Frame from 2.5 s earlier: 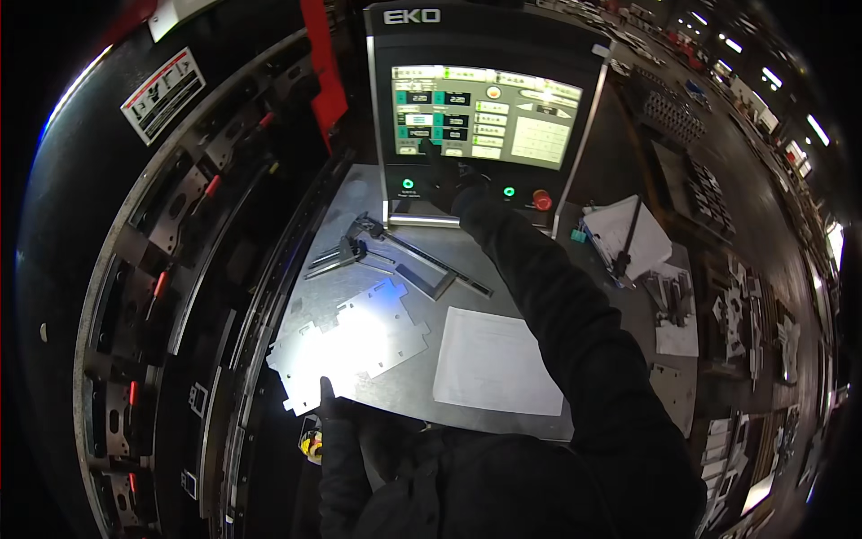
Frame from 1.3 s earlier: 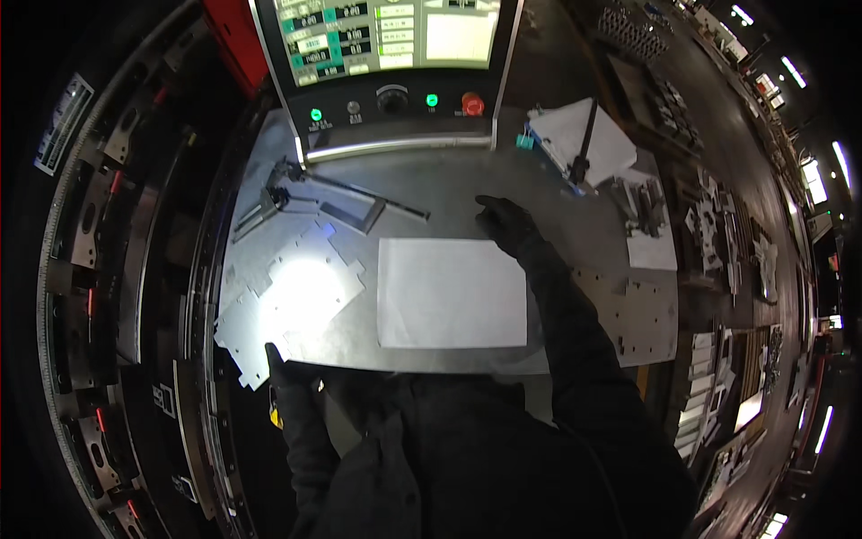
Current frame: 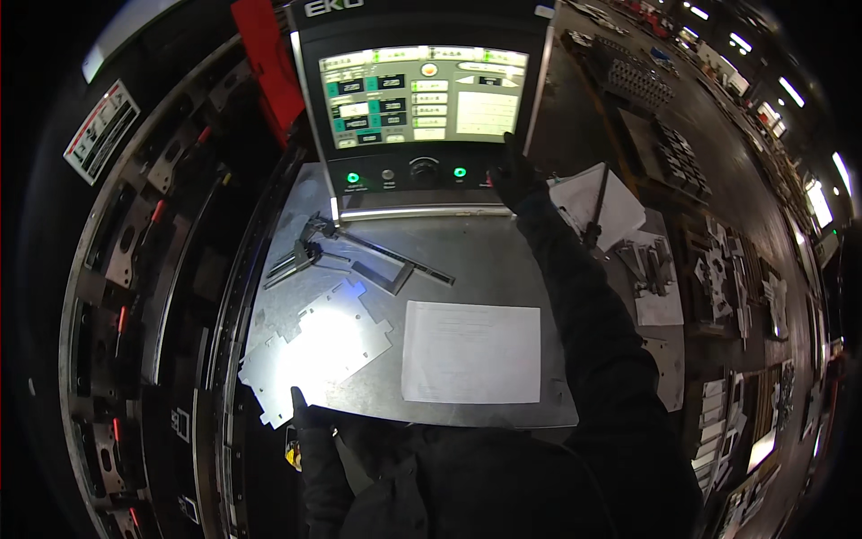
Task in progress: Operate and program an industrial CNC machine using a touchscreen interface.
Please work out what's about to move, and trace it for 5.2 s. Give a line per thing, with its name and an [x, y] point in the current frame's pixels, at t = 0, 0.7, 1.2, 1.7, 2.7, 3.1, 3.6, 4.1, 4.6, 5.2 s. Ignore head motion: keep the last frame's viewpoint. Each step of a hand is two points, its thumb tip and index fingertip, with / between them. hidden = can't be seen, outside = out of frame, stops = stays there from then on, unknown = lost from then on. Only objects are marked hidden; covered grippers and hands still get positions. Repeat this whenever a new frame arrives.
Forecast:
right hand: [491, 165]/[502, 130] [484, 181]/[493, 151] [465, 246]/[465, 232] [464, 243]/[464, 234] [369, 163]/[360, 127] [408, 176]/[412, 152] [481, 198]/[482, 164] [482, 193]/[483, 158] [479, 190]/[482, 156] [455, 150]/[462, 109]

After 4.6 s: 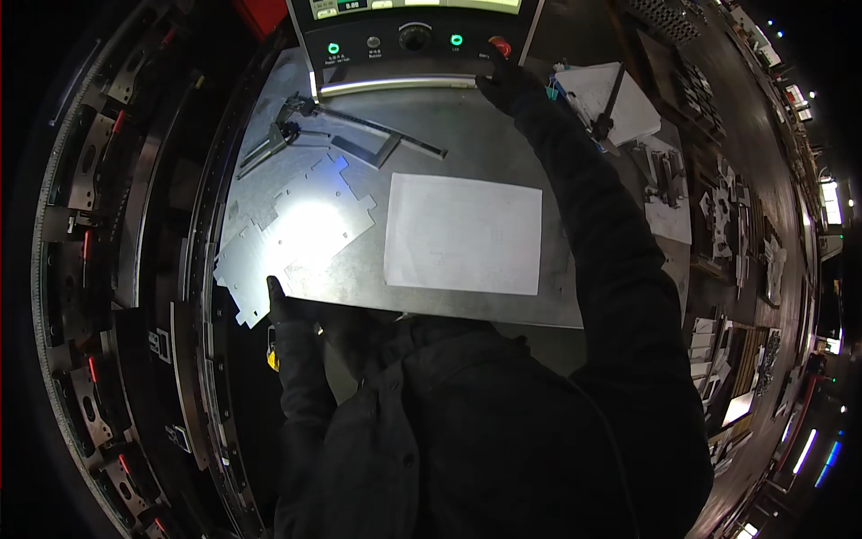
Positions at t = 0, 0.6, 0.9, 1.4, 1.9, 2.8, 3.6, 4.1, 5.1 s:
right hand: [478, 75]/[483, 43] [454, 32]/outside [455, 30]/outside [467, 49]/[475, 11] [477, 55]/[485, 18] [486, 59]/[494, 24] [682, 340]/[681, 356] [629, 218]/[635, 222] [563, 79]/[551, 56]

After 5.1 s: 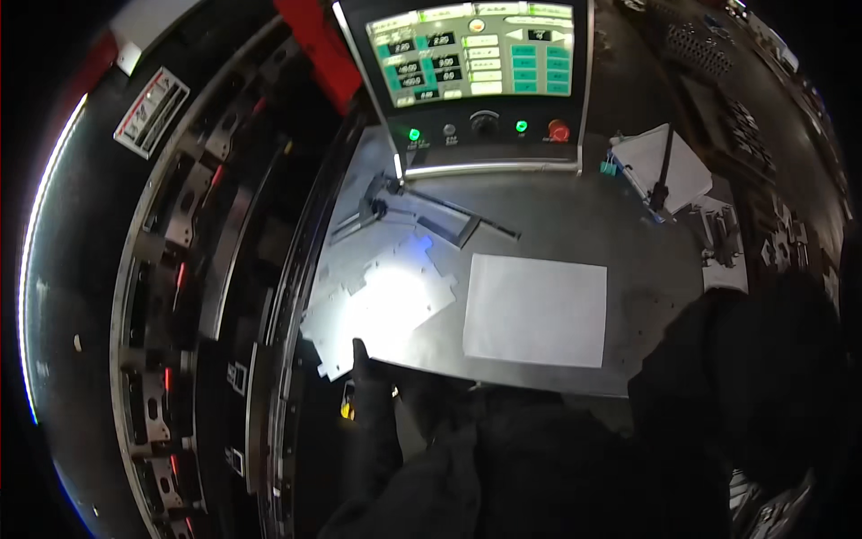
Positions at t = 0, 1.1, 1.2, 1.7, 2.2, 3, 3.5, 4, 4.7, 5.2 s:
right hand: [584, 161]/[572, 140] [468, 128]/[472, 88] [467, 118]/[476, 77] [494, 92]/[499, 49] [491, 100]/[491, 56] [476, 135]/[476, 96] [435, 129]/[432, 88] [408, 127]/[401, 86] [512, 130]/[515, 85] [506, 128]/[510, 81]

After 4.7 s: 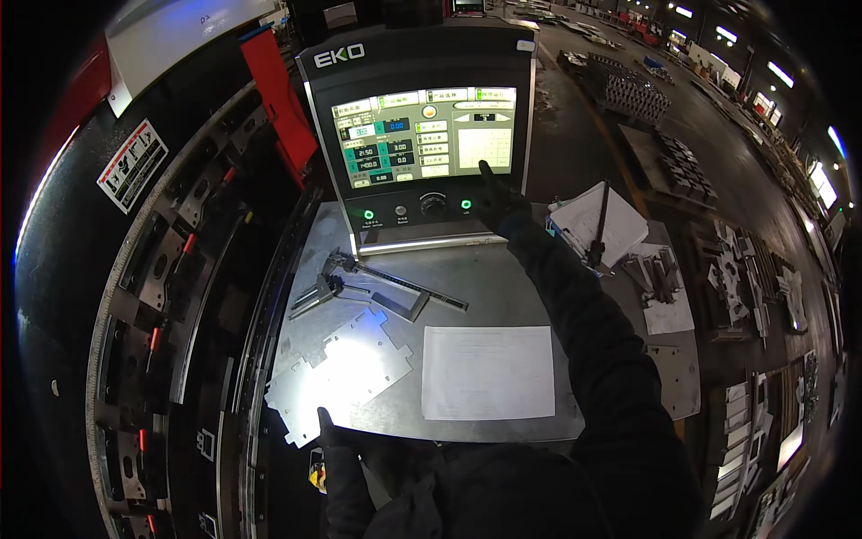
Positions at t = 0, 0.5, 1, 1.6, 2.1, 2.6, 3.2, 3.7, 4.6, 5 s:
right hand: [477, 196]/[481, 152] [471, 194]/[476, 147] [478, 192]/[486, 154] [487, 182]/[496, 151] [488, 190]/[496, 161] [475, 188]/[478, 155] [412, 190]/[412, 148] [471, 193]/[479, 153] [495, 213]/[503, 191] [494, 281]/[495, 267]

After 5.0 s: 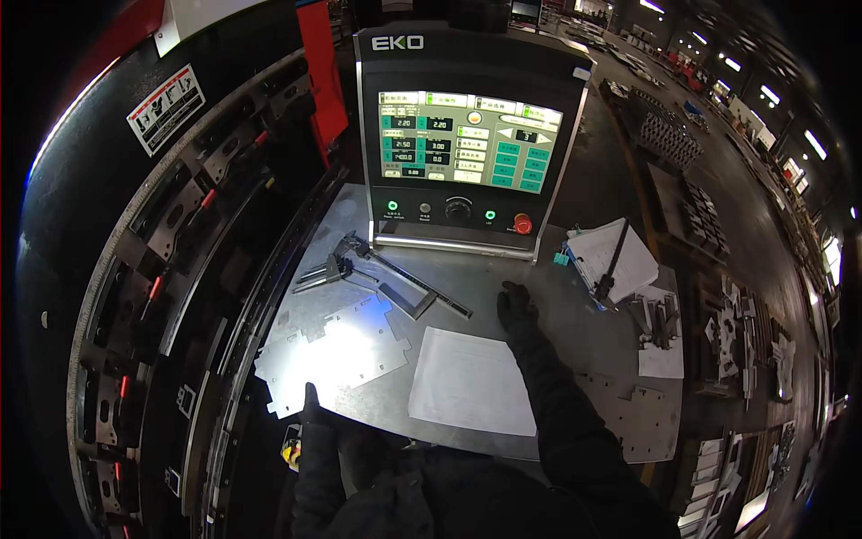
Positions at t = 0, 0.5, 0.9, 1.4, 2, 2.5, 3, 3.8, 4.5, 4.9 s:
left hand: [308, 379]/[320, 370] [336, 411]/[333, 397] [476, 211]/[480, 174] [498, 179]/[501, 138] [510, 193]/[512, 153] [502, 182]/[504, 139] [518, 194]/[520, 151] [620, 303]/[627, 280] [552, 478]/[561, 472] [498, 524]/[556, 481]

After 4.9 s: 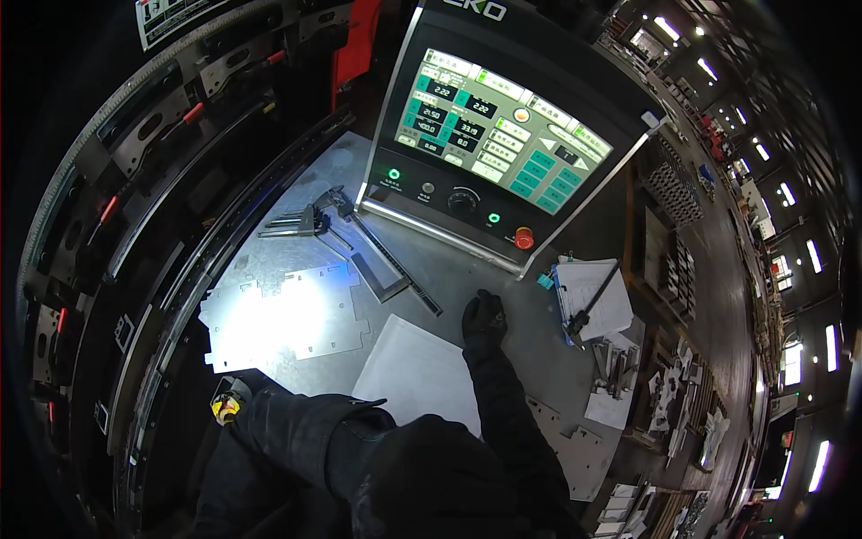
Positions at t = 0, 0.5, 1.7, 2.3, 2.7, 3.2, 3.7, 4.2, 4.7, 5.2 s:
left hand: outside/[522, 531] outside/[525, 526] outside [454, 538]/[486, 532] [454, 534]/[480, 527] [454, 526]/[471, 521] outside/[479, 538] outside outside [392, 366]/[398, 356]

